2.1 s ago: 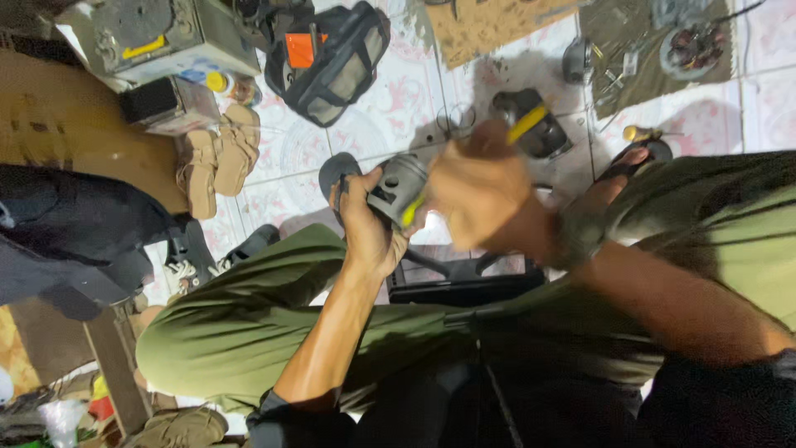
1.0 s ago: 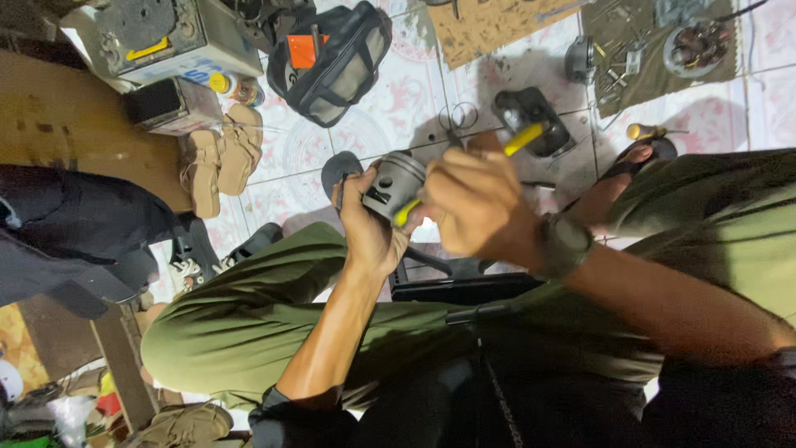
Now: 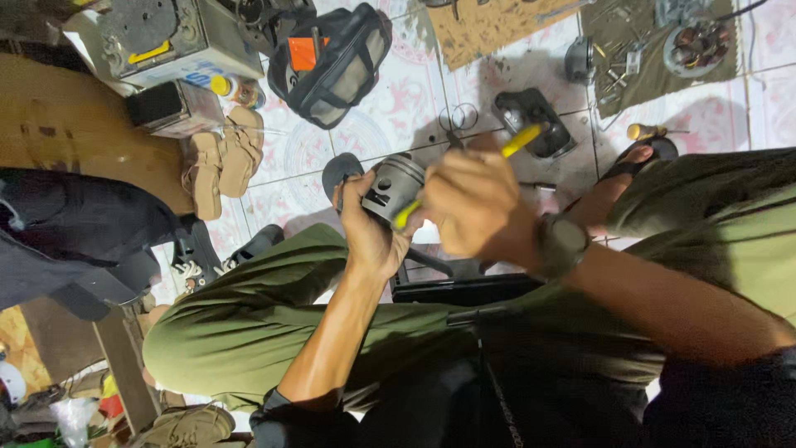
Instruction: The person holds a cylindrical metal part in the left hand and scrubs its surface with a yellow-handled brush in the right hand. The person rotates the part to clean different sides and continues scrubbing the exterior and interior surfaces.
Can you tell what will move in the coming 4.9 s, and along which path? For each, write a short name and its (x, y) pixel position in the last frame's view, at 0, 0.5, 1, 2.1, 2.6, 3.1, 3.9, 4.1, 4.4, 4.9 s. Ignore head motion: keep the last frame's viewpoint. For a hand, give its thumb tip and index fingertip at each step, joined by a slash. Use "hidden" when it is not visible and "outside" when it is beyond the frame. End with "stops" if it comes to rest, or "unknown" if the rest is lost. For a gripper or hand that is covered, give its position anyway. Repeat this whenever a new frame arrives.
cylindrical metal piston: (393, 187) (396, 183) (395, 169) (415, 180) (412, 185) (419, 162) (402, 152) (401, 150) (404, 147) (395, 158)
yellow-handled brush: (466, 175) (467, 178) (492, 99) (481, 140) (470, 151) (461, 133) (458, 185) (442, 190) (446, 176) (437, 193)
left hand: (369, 168)/(393, 177) (369, 166)/(388, 175) (358, 153)/(397, 125) (418, 181)/(403, 142) (382, 170)/(391, 141) (389, 151)/(406, 114) (366, 135)/(400, 108) (357, 138)/(396, 107) (371, 138)/(392, 108) (356, 143)/(390, 120)
right hand: (415, 204)/(439, 197) (410, 207)/(440, 200) (495, 108)/(503, 113) (488, 155)/(494, 146) (477, 165)/(482, 154) (471, 143)/(477, 129) (432, 186)/(441, 170) (426, 191)/(436, 182) (426, 183)/(441, 178) (420, 193)/(433, 187)

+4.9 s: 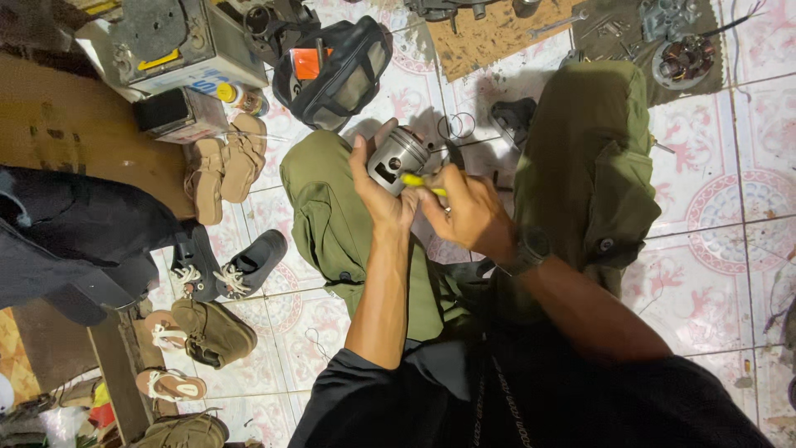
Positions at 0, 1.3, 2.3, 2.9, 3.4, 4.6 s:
cylindrical metal piston: (398, 158) (390, 160) (388, 161) (385, 157) (384, 157) (378, 156)
left hand: (361, 142)/(393, 123) (362, 148)/(385, 120) (343, 140)/(384, 121) (342, 139)/(382, 118) (346, 139)/(382, 117) (344, 142)/(374, 117)

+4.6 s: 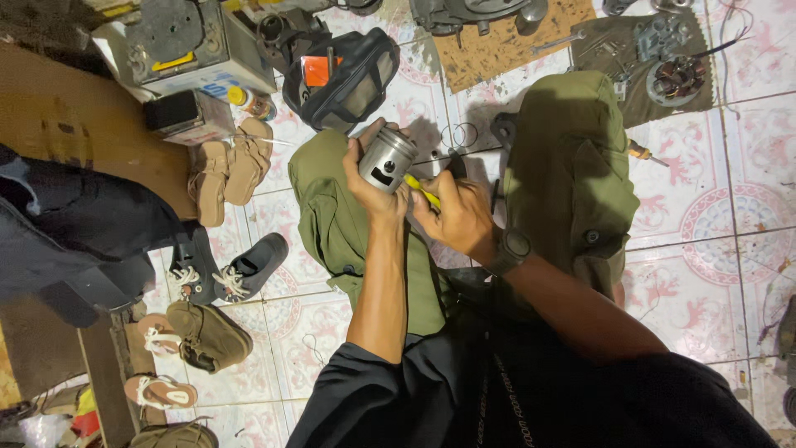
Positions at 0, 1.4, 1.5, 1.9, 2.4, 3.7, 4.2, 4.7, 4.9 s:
cylindrical metal piston: (387, 159) (396, 161) (390, 158) (388, 160) (389, 161) (404, 166) (412, 169) stops
yellow-handled brush: (433, 199) (435, 194) (436, 198) (433, 193) (438, 194) (484, 155) (482, 160) (475, 162) (490, 162)
left hand: (355, 145)/(384, 122) (360, 145)/(390, 122) (355, 145)/(386, 121) (353, 146)/(383, 121) (357, 145)/(385, 121) (357, 145)/(398, 128) (367, 144)/(410, 131) stops
right hand: (416, 193)/(428, 187) (417, 187)/(428, 181) (418, 192)/(431, 188) (417, 190)/(430, 184) (420, 190)/(433, 184) (435, 167)/(439, 173) (436, 173)/(443, 180) (435, 175)/(441, 182) (443, 169)/(452, 183)

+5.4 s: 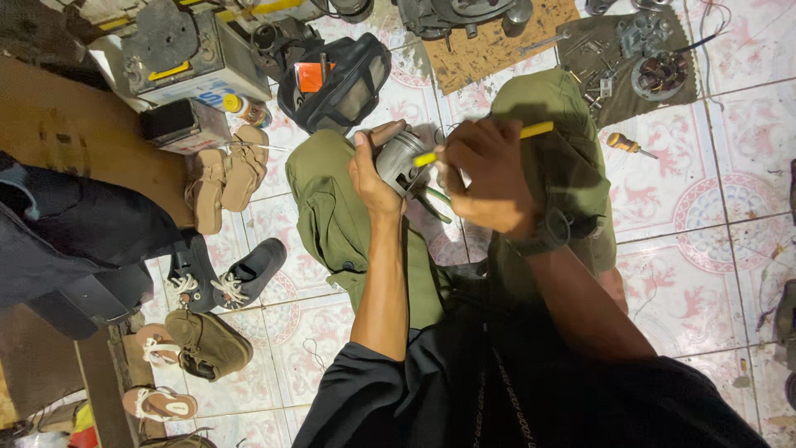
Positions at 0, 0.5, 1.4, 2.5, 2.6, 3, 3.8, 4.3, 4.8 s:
yellow-handled brush: (483, 143) (476, 149) (483, 148) (484, 147) (471, 160) (478, 154) (471, 157) (466, 161) (485, 148)
right hand: (435, 161)/(441, 171) (429, 164)/(440, 175) (436, 159)/(445, 171) (437, 160)/(441, 167) (431, 167)/(436, 174) (432, 165)/(440, 173) (431, 172)/(431, 175) (427, 178)/(431, 178) (451, 151)/(458, 154)

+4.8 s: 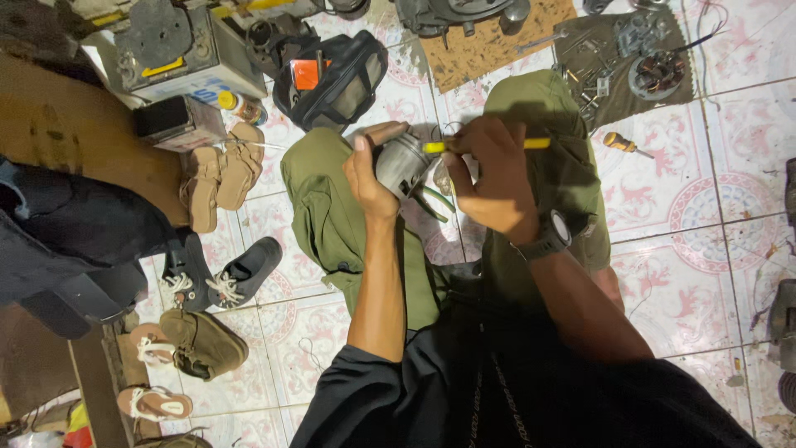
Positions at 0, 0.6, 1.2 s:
cylindrical metal piston: (402, 165) (416, 134) (406, 147)
yellow-handled brush: (485, 146) (465, 138) (486, 145)
left hand: (355, 139)/(402, 124) (379, 139)/(393, 105) (363, 136)/(405, 109)
right hand: (450, 149)/(457, 152) (455, 140)/(462, 134) (448, 151)/(454, 148)

